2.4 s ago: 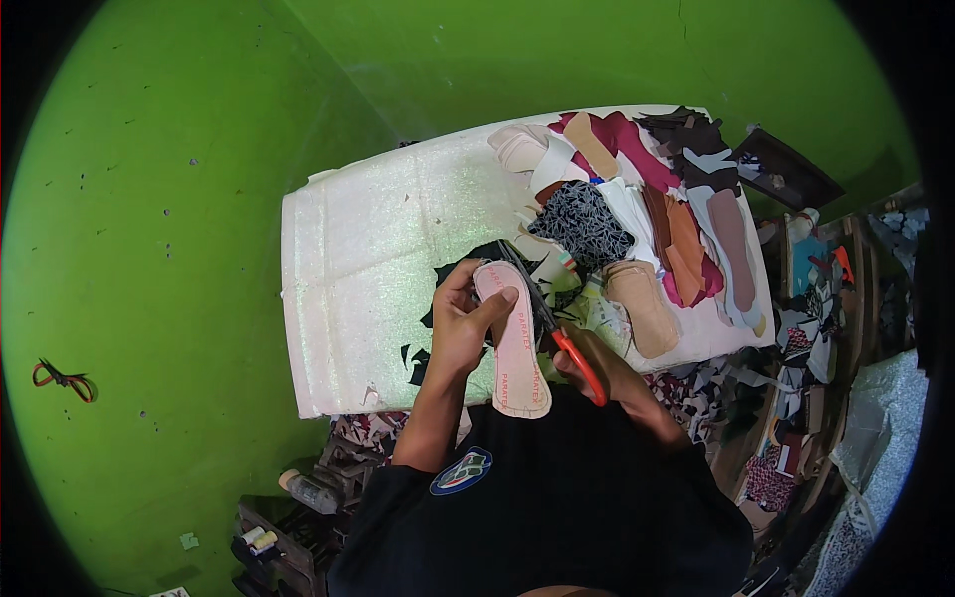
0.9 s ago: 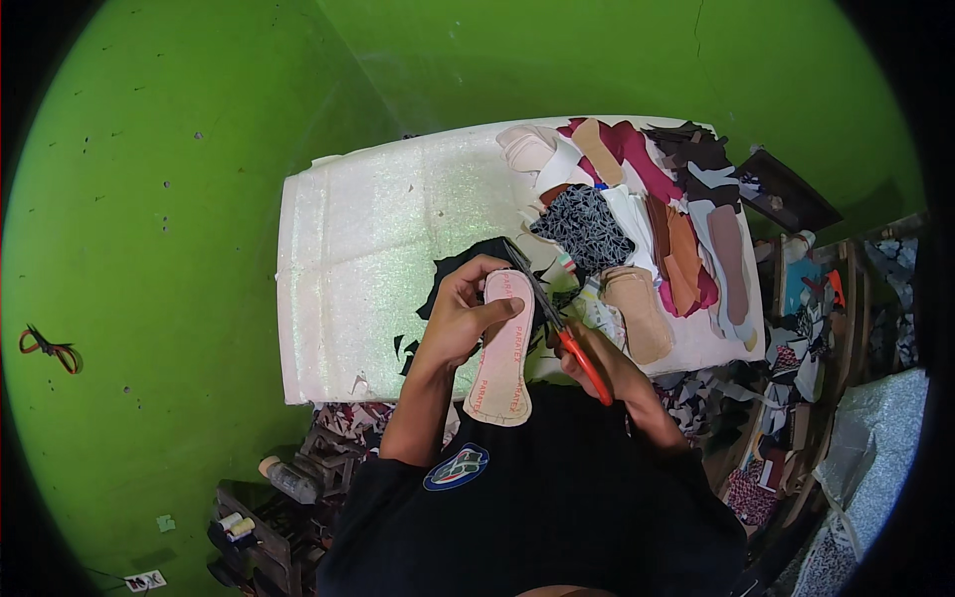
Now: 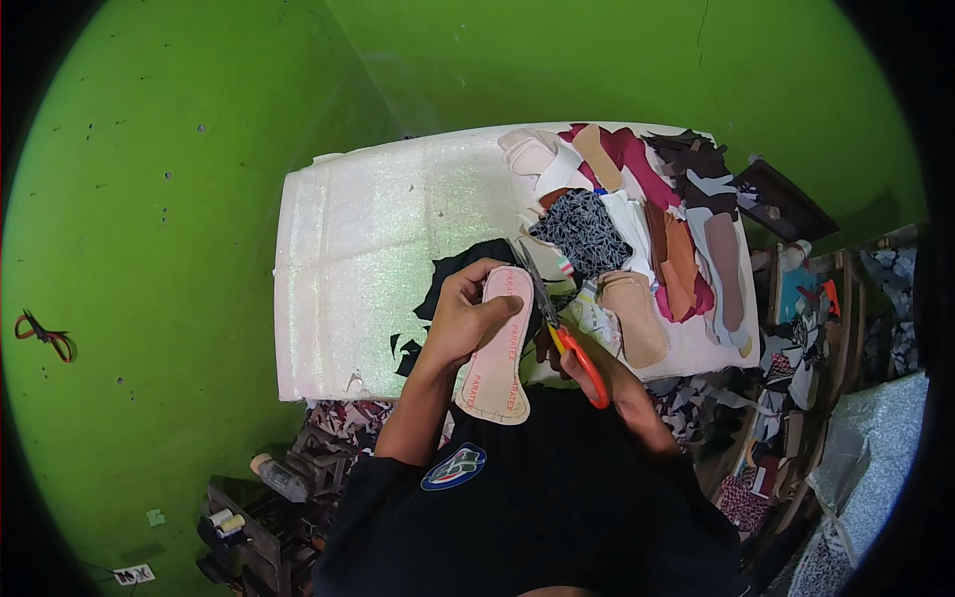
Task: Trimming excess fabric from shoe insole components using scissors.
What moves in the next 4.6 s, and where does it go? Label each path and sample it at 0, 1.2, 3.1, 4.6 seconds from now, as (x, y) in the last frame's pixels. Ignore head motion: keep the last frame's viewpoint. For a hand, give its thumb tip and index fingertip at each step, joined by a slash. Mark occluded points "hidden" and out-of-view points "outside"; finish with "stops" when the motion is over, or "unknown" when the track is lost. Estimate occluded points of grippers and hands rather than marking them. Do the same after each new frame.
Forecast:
orange and yellow scissors: (555, 325) (555, 328) (573, 322) (575, 322)
pink insole template: (498, 345) (488, 350) (483, 356) (469, 361)
left hand: (518, 303)/(517, 280) (513, 310)/(517, 290) (515, 306)/(522, 294) (506, 312)/(513, 303)
right hand: (559, 355)/(555, 353) (557, 365)/(553, 349) (572, 371)/(582, 319) (567, 370)/(590, 322)

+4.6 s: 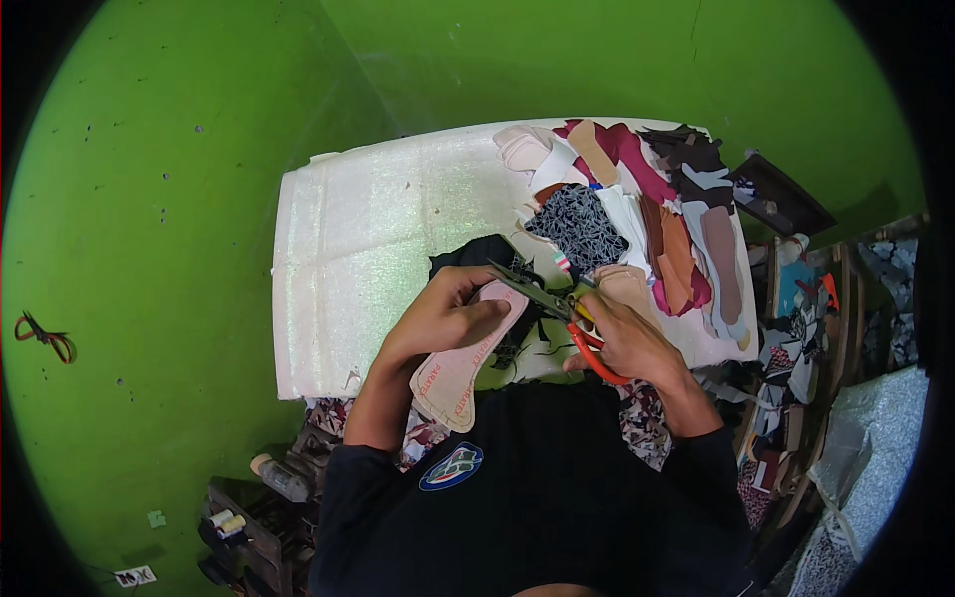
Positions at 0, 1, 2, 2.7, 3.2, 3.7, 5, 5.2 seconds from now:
orange and yellow scissors: (571, 315) (565, 316) (477, 321) (458, 307) (439, 287) (466, 288) (494, 288) (495, 288)
pink insole template: (466, 354) (469, 351) (370, 357) (345, 358) (356, 361) (372, 330) (427, 325) (415, 339)
patterned fabric insole cutout: hidden hidden hidden (327, 307) hidden hidden (368, 308) (364, 309)
left hand: (502, 304)/(509, 295) (495, 305)/(496, 292) (378, 322)/(373, 304) (351, 329)/(353, 310) (362, 331)/(356, 295) (345, 348)/(353, 331) (348, 318)/(336, 291) (343, 318)/(332, 292)
right hand: (564, 363)/(587, 314) (549, 373)/(561, 318) (443, 382)/(460, 310) (395, 343)/(413, 310) (368, 324)/(379, 308) (388, 308)/(406, 300) (438, 304)/(439, 288) (436, 307)/(438, 285)

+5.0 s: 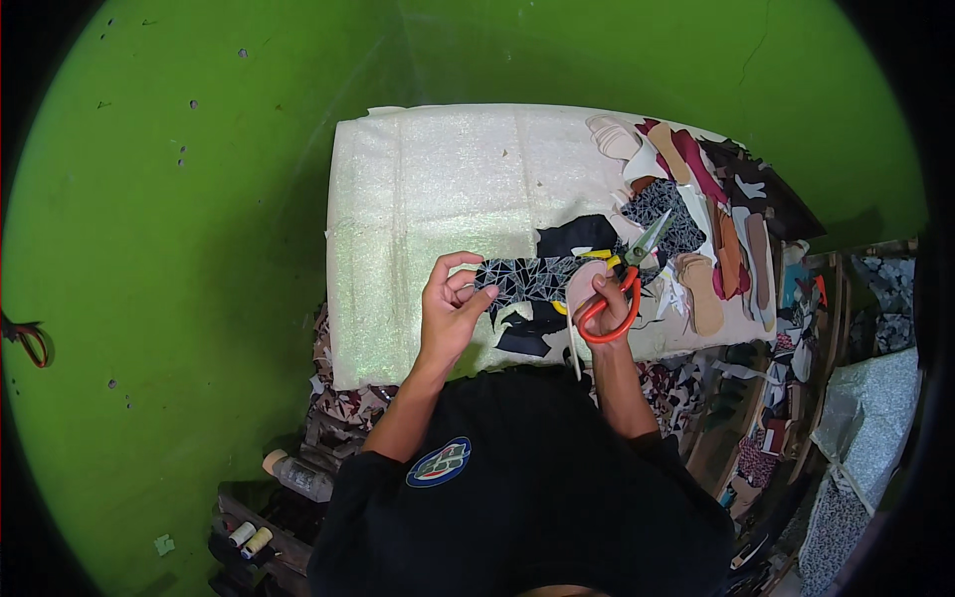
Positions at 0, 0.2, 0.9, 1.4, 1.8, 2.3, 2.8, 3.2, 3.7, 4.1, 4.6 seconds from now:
orange and yellow scissors: (624, 266) (628, 265) (611, 272) (560, 280) (563, 282) (560, 291) (560, 291) (560, 291) (560, 291) (558, 284) (567, 285)
pink insole template: (576, 298) (564, 313) (490, 262) stops
patterned fabric insole cutout: (527, 279) (524, 280) (446, 266) (453, 216) (541, 272) (608, 280) (655, 250) (671, 212) (664, 216) hidden hidden
left hand: (497, 290)/(481, 257) (491, 289)/(475, 259) (445, 270)/(441, 257) (448, 222)/(441, 212) (541, 275)/(543, 267) (599, 250)/(597, 244) (633, 223)/(630, 222) (651, 176)/(644, 170) (523, 242)/(523, 238) (532, 279)/(518, 262) (532, 266)/(522, 263)
right hand: (598, 277)/(594, 262) (599, 280)/(597, 259) (586, 274)/(595, 273) (562, 290)/(578, 282) (572, 290)/(579, 268) (612, 313)/(608, 314) (668, 285)/(674, 282) (690, 243)/(694, 243) (652, 272)/(654, 268) (566, 311)/(572, 292) (581, 317)/(589, 301)

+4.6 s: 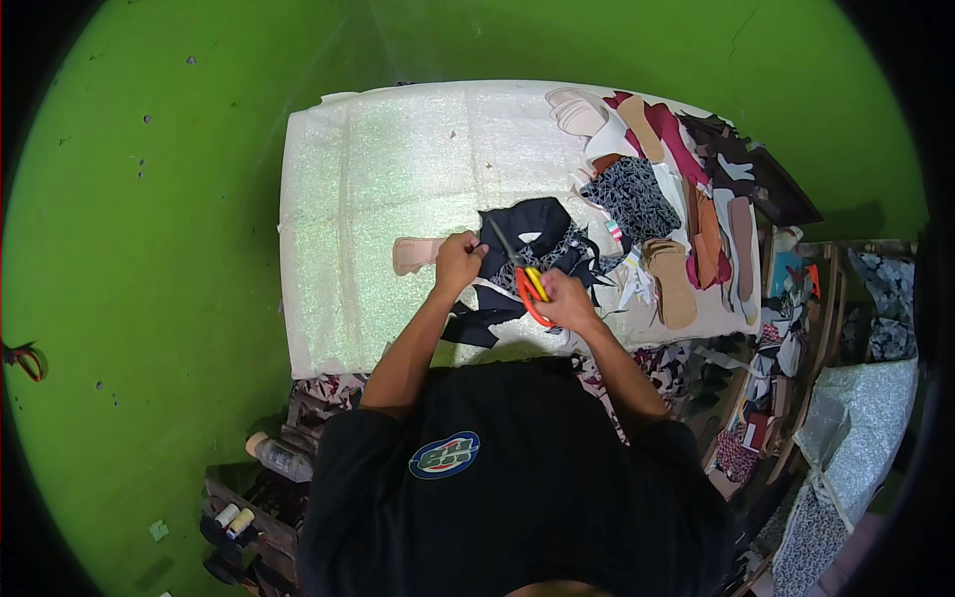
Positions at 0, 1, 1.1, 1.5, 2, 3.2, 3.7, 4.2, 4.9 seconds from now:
orange and yellow scissors: (521, 272) (592, 275) (591, 274) (588, 276) (590, 277) (581, 259) stops
pink insole template: (424, 252) (424, 252) (424, 252) (424, 252) (424, 252) (424, 252) (424, 252) (440, 251) (514, 228)
large black patterned fabric remnant: (518, 231) (400, 0) (453, 6) (514, 207) (515, 208) (499, 203) (501, 199) (503, 202) (471, 205)
left hand: (486, 251)/(476, 247) outside outside (510, 261)/(521, 254) (469, 186)/(455, 167) (453, 164)/(446, 163) (449, 167)/(440, 167) (476, 186)/(465, 188) (460, 223)/(451, 225)
right hand: (535, 305)/(546, 288) (581, 304)/(601, 299) (581, 305)/(601, 299) (583, 305)/(600, 300) (578, 306)/(599, 297) (519, 225)/(546, 197) (480, 244)/(487, 213) (461, 263)/(471, 253) (551, 217)/(545, 218)

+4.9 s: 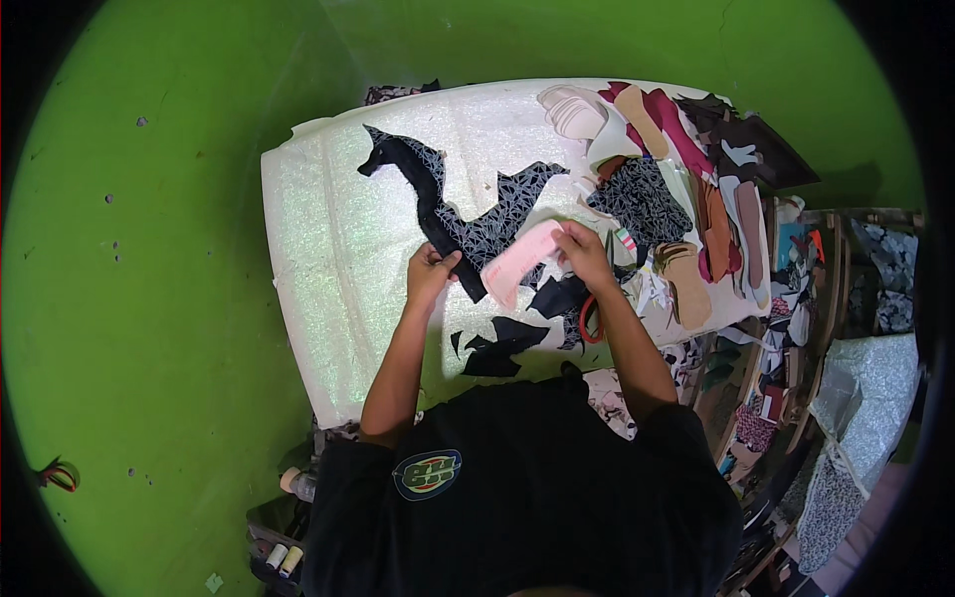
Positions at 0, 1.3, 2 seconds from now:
pink insole template: (521, 258) (493, 234) (492, 230)
right hand: (555, 233)/(548, 234) (524, 205)/(528, 194) (514, 192)/(517, 189)

